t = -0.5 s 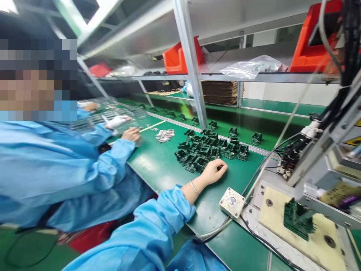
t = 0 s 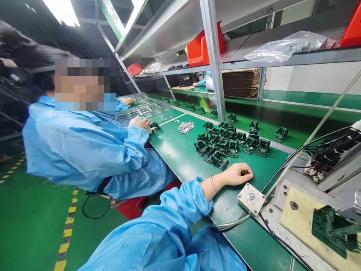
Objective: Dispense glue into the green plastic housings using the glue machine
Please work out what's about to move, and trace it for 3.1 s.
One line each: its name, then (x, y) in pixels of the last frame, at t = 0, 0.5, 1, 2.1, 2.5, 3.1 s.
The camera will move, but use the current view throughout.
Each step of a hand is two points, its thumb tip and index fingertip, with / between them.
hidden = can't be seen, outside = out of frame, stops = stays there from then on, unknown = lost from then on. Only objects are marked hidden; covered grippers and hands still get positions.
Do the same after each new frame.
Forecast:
left hand: (255, 177)/(251, 177) (257, 175)/(251, 175) (253, 174)/(249, 172) (257, 176)/(250, 172) (258, 176)/(250, 172) (258, 172)/(252, 167)

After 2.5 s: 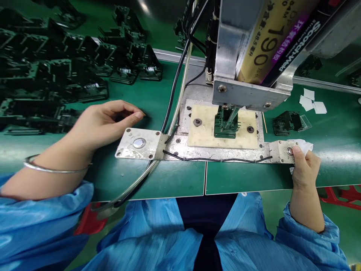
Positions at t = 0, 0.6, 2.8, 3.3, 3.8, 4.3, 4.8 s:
white wiping cloth: (303, 148) (302, 148) (292, 152) (295, 150) (296, 149) (298, 148) (295, 147)
left hand: (147, 117)/(141, 116) (142, 110)/(137, 108) unknown
right hand: (293, 147)/(288, 152) (293, 147)/(289, 157) (282, 149)/(276, 154) (287, 146)/(279, 155) (287, 146)/(282, 147) (289, 144)/(282, 146) (287, 144)/(278, 150)

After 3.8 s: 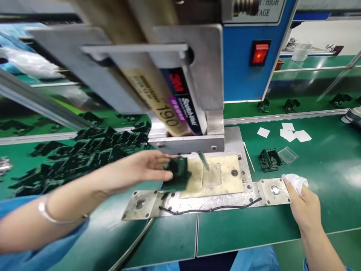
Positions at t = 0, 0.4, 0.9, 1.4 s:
white wiping cloth: (296, 183) (296, 182) (287, 183) (287, 182)
right hand: (283, 181)/(282, 181) (283, 180)/(281, 180) (275, 182)/(274, 188) (276, 182)/(275, 187)

